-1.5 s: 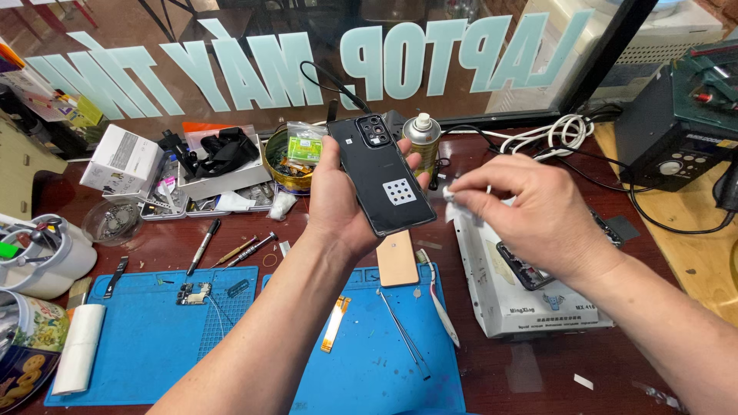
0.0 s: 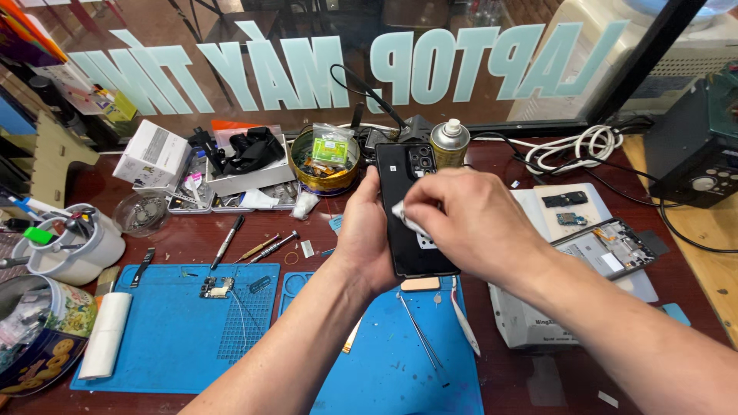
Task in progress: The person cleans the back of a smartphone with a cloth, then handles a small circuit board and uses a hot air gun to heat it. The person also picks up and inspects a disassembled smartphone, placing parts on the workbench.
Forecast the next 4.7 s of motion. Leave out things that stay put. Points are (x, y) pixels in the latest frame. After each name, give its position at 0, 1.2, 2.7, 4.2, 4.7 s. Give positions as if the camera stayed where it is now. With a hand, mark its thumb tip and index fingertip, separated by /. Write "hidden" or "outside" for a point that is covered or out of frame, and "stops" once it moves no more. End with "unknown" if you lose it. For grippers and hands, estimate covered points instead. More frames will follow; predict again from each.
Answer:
black phone back cover: (409, 207) (420, 214) (435, 222) (408, 196) (393, 198)
small white cleaning cloth: (406, 216) (443, 197) (493, 190) (399, 232) (432, 219)
left hand: (374, 160)/(429, 168) (370, 166)/(443, 180) (414, 164)/(454, 202) (371, 153)/(432, 174) (344, 153)/(415, 163)
right hand: (412, 211)/(413, 206) (454, 197)/(457, 198) (496, 176)/(493, 169) (404, 227)/(401, 223) (434, 205)/(428, 197)

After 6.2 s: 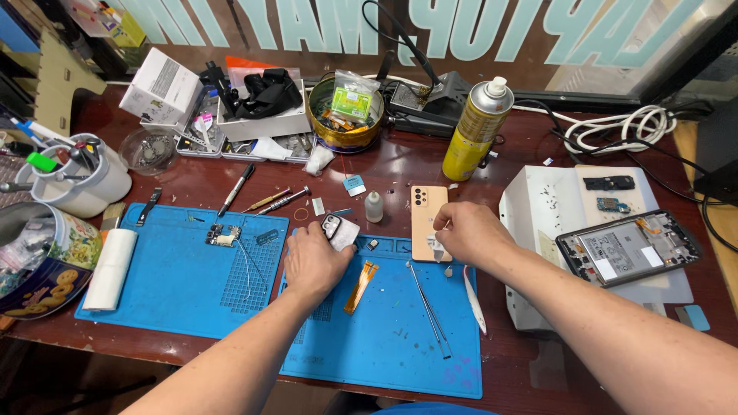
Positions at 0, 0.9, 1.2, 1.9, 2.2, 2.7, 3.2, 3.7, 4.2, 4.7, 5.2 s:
black phone back cover: (337, 234) (324, 264) (324, 264) (324, 264) (324, 264) (324, 264) hidden hidden hidden hidden hidden
small white cleaning cloth: (438, 244) (395, 283) stops
small circuit board with cameras and wires: (224, 235) (224, 235) (221, 224) (236, 169) (271, 113) (301, 99) (450, 88) (544, 139) (586, 161) (609, 185) (596, 189)
tiny black camera module: hidden hidden hidden hidden (397, 178) (388, 166) (487, 102) (550, 118) (549, 136) (548, 151) (543, 157)
left hand: (352, 251)/(319, 234) (261, 237)/(259, 237) (237, 234)/(198, 240) (258, 188)/(249, 189) (304, 139)/(298, 136) (331, 128)/(331, 122) (446, 127)/(431, 123) (502, 154)/(488, 143) (524, 159)/(525, 151) (530, 154)/(528, 164) (521, 164)/(525, 165)
right hand: (440, 232)/(437, 225) (355, 220)/(358, 226) (351, 214)/(353, 219) (403, 179)/(402, 171) (398, 188)/(396, 176) (386, 162)/(389, 163) (504, 100)/(489, 98) (566, 118)/(548, 113) (563, 135)/(555, 121) (563, 159)/(556, 135) (565, 160)/(559, 145)

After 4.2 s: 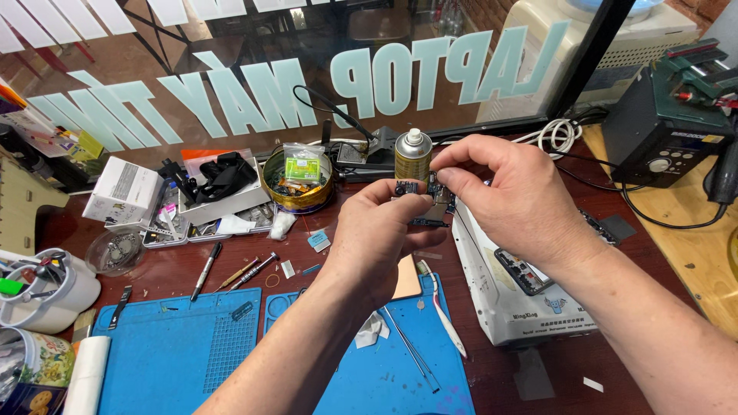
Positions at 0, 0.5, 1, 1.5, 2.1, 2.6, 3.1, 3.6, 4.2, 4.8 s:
small circuit board with cameras and wires: (423, 201) (437, 214) (432, 219) (424, 221) (424, 223) (428, 223) stops
tiny black camera module: (434, 175) (435, 187) (435, 192) hidden hidden hidden hidden hidden hidden hidden
left hand: (424, 195)/(427, 189) (428, 190)/(431, 198) (424, 200)/(430, 199) (419, 202)/(430, 202) (426, 208)/(432, 203) (432, 207)/(438, 208) (430, 206)/(438, 208) (430, 207)/(440, 209) (428, 207)/(437, 206) (407, 191)/(427, 199)
right hand: (442, 173)/(436, 163) (446, 191)/(439, 174) (451, 192)/(445, 180) (445, 209)/(439, 196) (445, 210)/(440, 200) (445, 211)/(442, 201) (445, 209)/(443, 204) (446, 208)/(441, 204) (447, 214)/(444, 190) (455, 206)/(448, 204)

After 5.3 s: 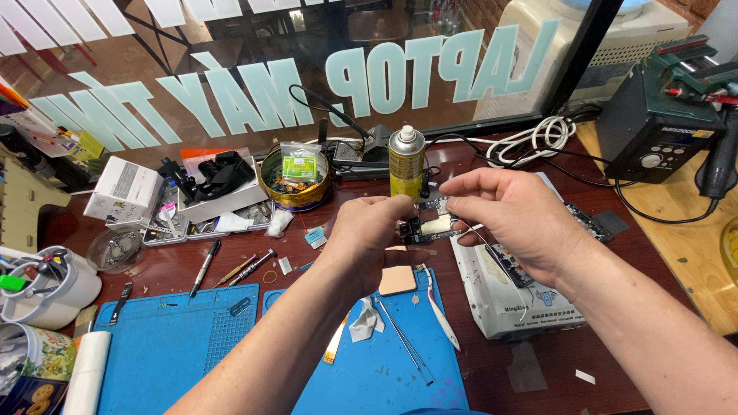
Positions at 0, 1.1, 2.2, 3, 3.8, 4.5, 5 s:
small circuit board with cameras and wires: (430, 221) (435, 226) (428, 188) (432, 191) (433, 189) (324, 222) (327, 211)
left hand: (412, 206)/(423, 207) (408, 206)/(422, 215) (419, 201)/(426, 206) (432, 201)/(435, 204) (407, 187)/(424, 202) (332, 227)/(330, 228) (335, 214)/(332, 214)
right hand: (451, 204)/(442, 196) (456, 218)/(447, 200) (452, 185)/(448, 170) (448, 193)/(448, 167) (448, 186)/(449, 164) (378, 236)/(377, 222) (379, 231)/(379, 220)

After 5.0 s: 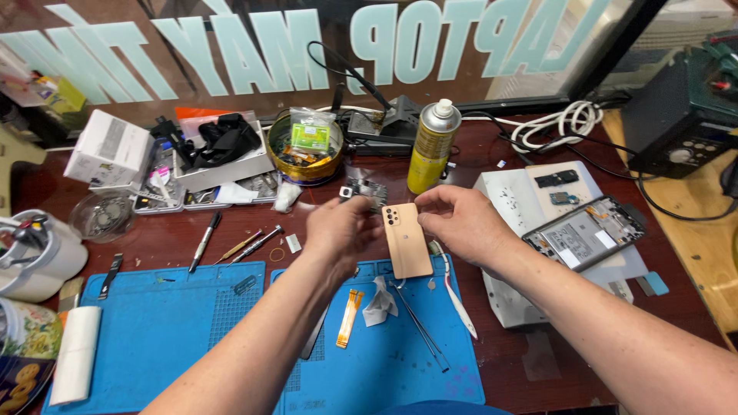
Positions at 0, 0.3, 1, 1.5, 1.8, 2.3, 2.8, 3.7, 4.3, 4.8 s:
small circuit board with cameras and wires: (363, 193) (388, 204) (410, 246) (430, 215) (426, 232) (411, 248) (429, 251) stops
disassembled smartphone with exposed battery: (582, 235) (582, 235) (582, 235) (582, 235) (582, 235) (582, 235) (612, 246) (612, 240) (617, 240) (620, 238)
left hand: (373, 196)/(369, 196) (394, 211)/(392, 216) (412, 248)/(407, 246) (428, 218)/(427, 212) (419, 231)/(419, 230) (402, 240)/(393, 234) (527, 232)/(532, 245) (521, 232)/(533, 243) (530, 231)/(538, 239) (532, 231)/(545, 240)
right hand: (421, 220)/(418, 206) (462, 218)/(458, 205) (545, 219)/(535, 206) (646, 229)/(631, 216) (670, 230)/(652, 217) (680, 235)/(674, 219) (655, 215)/(638, 222) (639, 220)/(632, 232) (646, 220)/(634, 230) (651, 218)/(634, 227)

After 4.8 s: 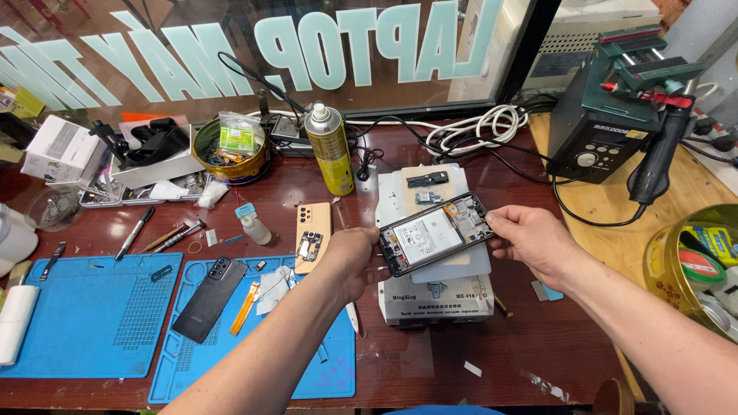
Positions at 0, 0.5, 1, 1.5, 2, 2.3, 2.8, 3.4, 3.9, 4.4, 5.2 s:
disassembled smartphone with exposed battery: (436, 234) (437, 235) (440, 226) (452, 179) (426, 163) (435, 152) (428, 148) (400, 185) (385, 211) (394, 200) (455, 181)
left hand: (376, 228)/(391, 237) (376, 227)/(388, 232) (375, 222)/(384, 227) (464, 211)/(427, 183) (367, 131)/(445, 147) (355, 125)/(449, 133) (351, 119)/(447, 133) (348, 132)/(442, 150) (351, 144)/(433, 166) (363, 128)/(440, 153) (430, 179)/(440, 174)
right hand: (490, 217)/(480, 226) (493, 222)/(482, 226) (502, 203)/(487, 210) (507, 122)/(474, 143) (400, 244)/(413, 172) (403, 240)/(406, 176) (409, 233)/(405, 184) (440, 212)/(433, 93) (402, 221)/(423, 124) (405, 202)/(439, 103) (480, 175)/(451, 172)

